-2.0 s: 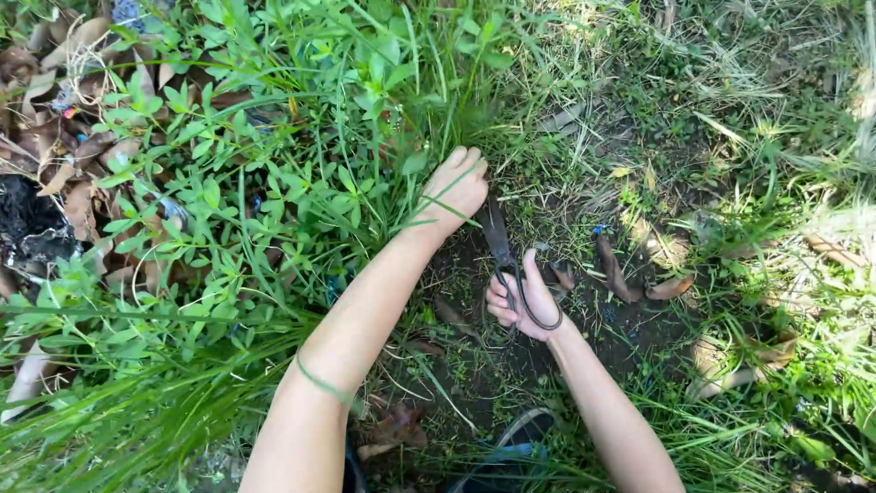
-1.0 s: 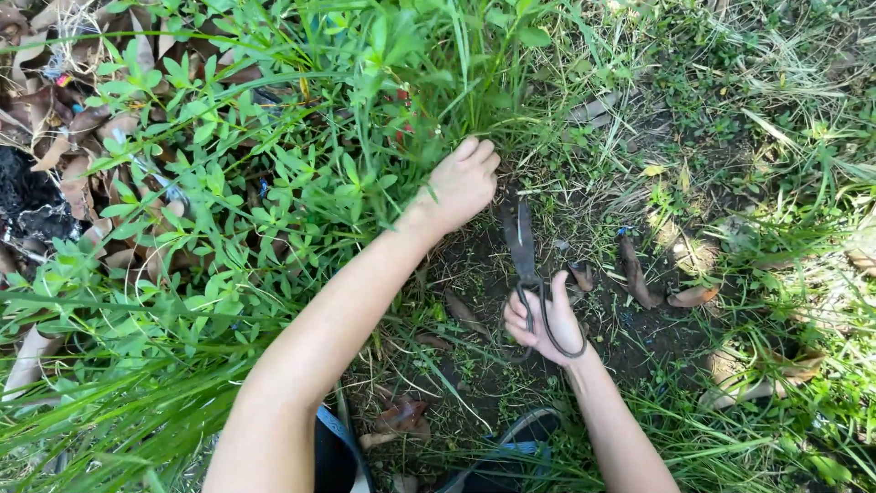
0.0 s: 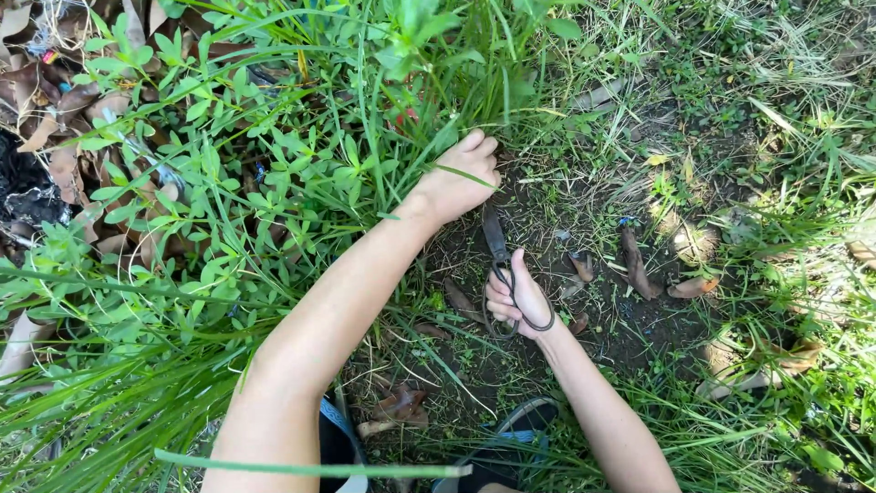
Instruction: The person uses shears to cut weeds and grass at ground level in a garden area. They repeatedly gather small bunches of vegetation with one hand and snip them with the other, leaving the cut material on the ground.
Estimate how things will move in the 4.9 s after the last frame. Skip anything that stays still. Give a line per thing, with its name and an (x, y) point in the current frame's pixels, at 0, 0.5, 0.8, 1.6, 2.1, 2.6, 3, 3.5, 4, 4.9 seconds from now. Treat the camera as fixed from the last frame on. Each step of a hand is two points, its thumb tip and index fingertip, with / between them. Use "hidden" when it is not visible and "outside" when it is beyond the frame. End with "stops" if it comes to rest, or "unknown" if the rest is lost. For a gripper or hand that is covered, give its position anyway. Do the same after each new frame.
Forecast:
black metal shears: (502, 260) (512, 259) (507, 252) outside outside (807, 156) (613, 257) (571, 250) (546, 242) (529, 240)
small bunch of grass blades: (482, 110) (486, 105) (486, 103) (794, 409) (639, 435) (639, 435) hidden hidden hidden hidden
bunch of leafy weeds and grass: hidden hidden hidden hidden (518, 138) (499, 97) (531, 137) (551, 151) (483, 85) (462, 68)
left hand: (489, 174)/(484, 179) (485, 167)/(482, 174) (487, 168)/(482, 173) (660, 455)/(680, 465) (499, 235)/(492, 238) (443, 226)/(460, 189) (417, 240)/(437, 226) (513, 201)/(528, 183) (495, 154)/(495, 160) (476, 151)/(482, 152)
right hand: (524, 249)/(506, 291) (550, 250)/(505, 292) (531, 239)/(508, 281) outside outside outside/(799, 206) (607, 205)/(621, 279) (588, 224)/(575, 284) (567, 224)/(549, 275) (556, 213)/(535, 273)

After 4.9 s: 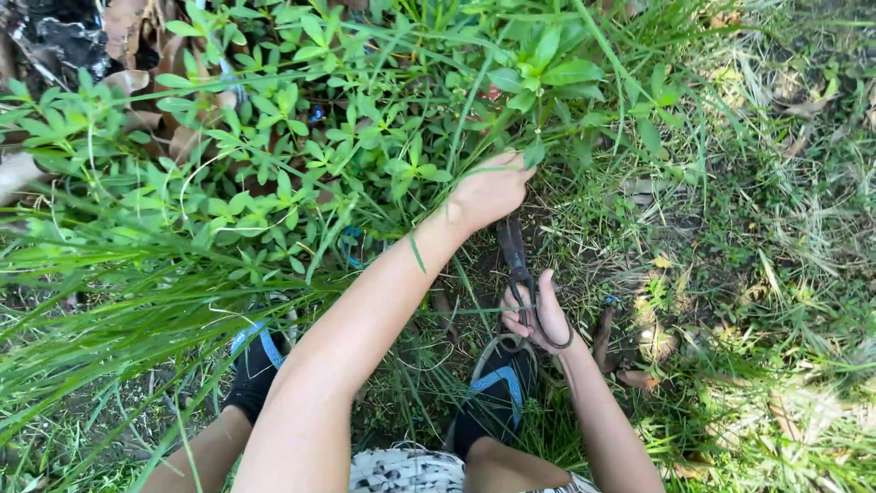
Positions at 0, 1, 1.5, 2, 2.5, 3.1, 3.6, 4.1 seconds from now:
black metal shears: (520, 277) (531, 289) (551, 268) (549, 266) (541, 280) (536, 264) (546, 259) (543, 250)
bunch of leafy weeds and grass: (541, 103) (531, 98) (529, 95) (529, 90) (532, 99) (518, 77) (524, 74) (534, 68)
left hand: (515, 180)/(518, 182) (508, 180)/(516, 179) (510, 182)/(516, 181) (513, 177)/(517, 177) (512, 187)/(519, 181) (498, 173)/(505, 172) (524, 167)/(539, 157) (531, 159)/(534, 159)
right hand: (553, 267)/(511, 305) (559, 280)/(525, 317) (591, 259)/(538, 291) (575, 253)/(543, 291) (577, 276)/(532, 309) (560, 254)/(531, 291) (585, 256)/(533, 286) (580, 243)/(532, 277)

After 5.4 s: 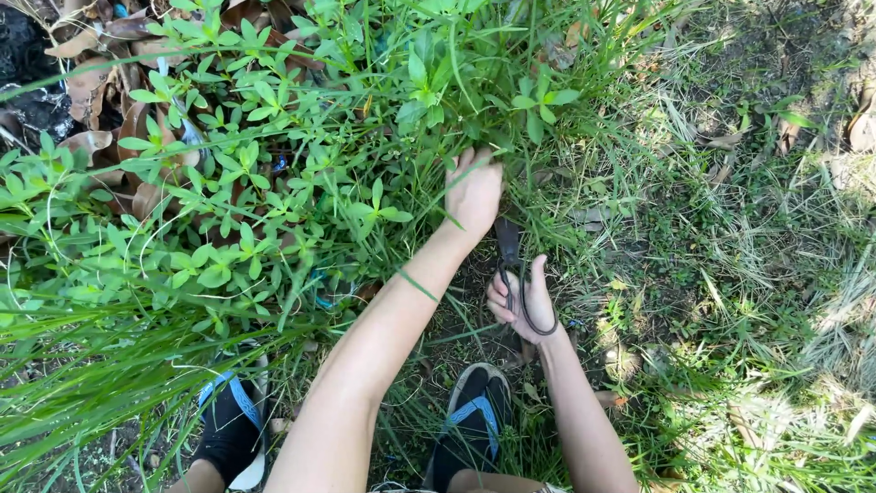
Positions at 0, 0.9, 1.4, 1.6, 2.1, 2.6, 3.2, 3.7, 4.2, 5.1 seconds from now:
black metal shears: (511, 263) (529, 316) (529, 291) (523, 278) (521, 283) (528, 285) (525, 281) (523, 295) (498, 250) (565, 292)
bunch of leafy weeds and grass: (468, 110) (499, 135) (492, 142) (492, 142) (488, 142) (495, 144) (495, 145) (455, 111) (442, 108) (476, 131)
left hand: (497, 187)/(497, 180) (511, 237)/(528, 195) (526, 188)/(522, 202) (523, 190)/(521, 196) (521, 181)/(518, 203) (518, 205)/(515, 212) (521, 210)/(520, 206) (493, 170)/(494, 154) (482, 155)/(481, 142) (510, 197)/(516, 196)
right hand: (548, 254)/(502, 289) (566, 314)/(519, 346) (561, 286)/(516, 316) (553, 273)/(510, 301) (551, 274)/(516, 307) (556, 280)/(524, 315) (548, 277)/(521, 312) (561, 293)/(510, 323) (526, 240)/(487, 276) (588, 296)/(555, 325)

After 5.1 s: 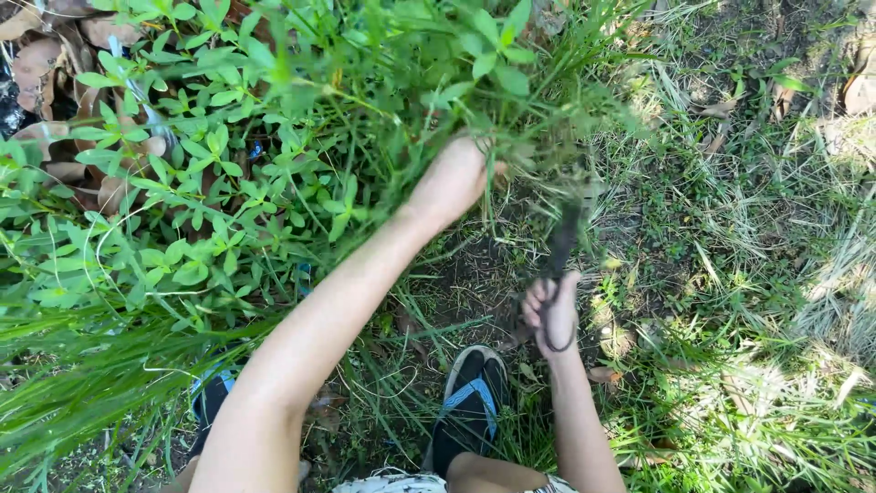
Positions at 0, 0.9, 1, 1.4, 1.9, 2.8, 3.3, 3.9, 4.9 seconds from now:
black metal shears: (556, 267) (748, 371) (745, 313) (596, 281) (530, 283) (577, 271) (568, 229) (566, 225) (560, 215)
bunch of leafy weeds and grass: (458, 96) (614, 386) (614, 386) hidden hidden hidden hidden hidden hidden
bunch of long grass and weed stems: hidden hidden hidden (444, 143) (434, 64) (511, 59) (506, 71) (503, 78) (493, 84)
left hand: (498, 168)/(504, 167) (527, 397)/(592, 391) (515, 346)/(563, 327) (408, 234)/(426, 211) (431, 168)/(435, 160) (508, 158)/(508, 157) (513, 164)/(515, 161) (507, 164)/(514, 162) (504, 174)/(508, 173)
right hand: (579, 271)/(545, 301) (817, 321)/(792, 311) (776, 312)/(727, 310) (613, 294)/(568, 315) (532, 284)/(544, 325) (544, 277)/(583, 282) (552, 237)/(591, 240) (546, 236)/(575, 251) (549, 216)/(588, 218)

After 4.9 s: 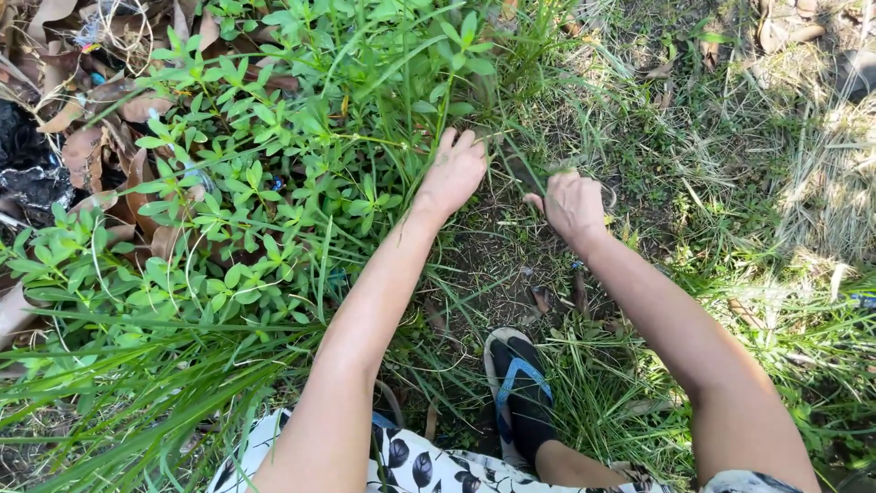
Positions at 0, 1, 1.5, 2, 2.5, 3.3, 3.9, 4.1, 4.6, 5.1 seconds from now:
black metal shears: (539, 192) (543, 212) (523, 206) (519, 207) (547, 238) (545, 264) (491, 266) (492, 267) (477, 258) (472, 258)
bunch of long grass and weed stems: (445, 90) (436, 96) (428, 97) (411, 101) (418, 143) (424, 175) (387, 145) (382, 143) (378, 143) (375, 148)
left hand: (476, 164)/(480, 163) (469, 166)/(469, 167) (466, 165)/(465, 167) (460, 162)/(459, 166) (449, 226)/(450, 227) (474, 223)/(470, 225) (434, 198)/(428, 207) (405, 187)/(410, 194) (425, 202)/(429, 208) (429, 209)/(429, 214)
right hand: (530, 196)/(565, 188) (522, 220)/(568, 203) (524, 183)/(517, 228) (514, 195)/(520, 235) (552, 227)/(541, 265) (547, 260)/(538, 294) (506, 244)/(493, 291) (508, 243)/(495, 293) (484, 234)/(480, 277) (479, 235)/(471, 279)

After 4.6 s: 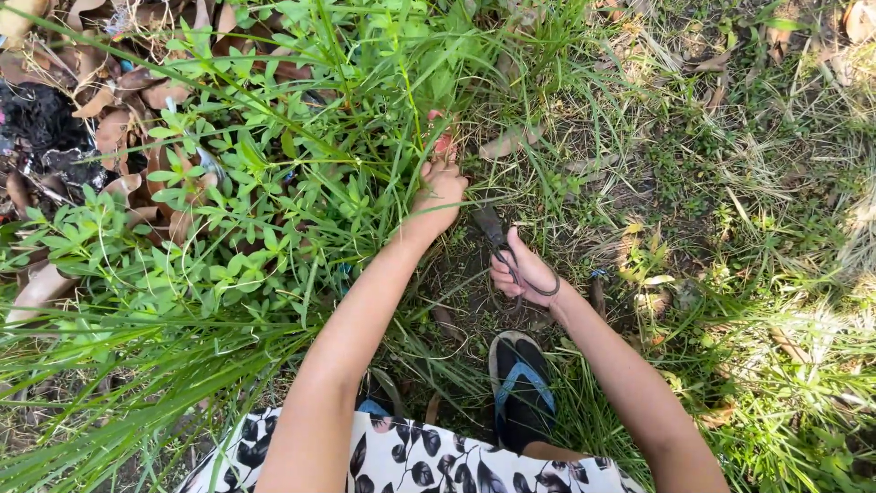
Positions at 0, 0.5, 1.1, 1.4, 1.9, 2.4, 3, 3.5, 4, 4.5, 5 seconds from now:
black metal shears: (502, 248) (497, 247) (492, 250) (496, 258) (489, 262) (492, 265) (602, 271) (491, 247) (484, 242) (495, 301) (485, 293)
bunch of long grass and weed stems: (416, 120) (413, 126) (422, 109) (402, 86) (411, 108) (410, 111) (409, 114) (404, 116) (399, 116) (391, 168) (409, 154)
left hand: (458, 185)/(461, 191) (461, 193)/(460, 197) (475, 188)/(466, 193) (443, 147)/(440, 125) (466, 185)/(455, 186) (459, 184)/(454, 183) (453, 186)/(453, 187) (453, 188)/(452, 185) (449, 191)/(452, 186) (448, 244)/(446, 229) (443, 224)/(446, 227)
right hand: (513, 224)/(503, 268) (507, 225)/(494, 269) (499, 227)/(490, 269) (497, 243)/(494, 284) (497, 244)/(485, 288) (505, 257)/(499, 297) (637, 257)/(584, 291) (515, 226)/(487, 271) (497, 225)/(489, 266) (515, 282)/(497, 331) (494, 271)/(490, 316)

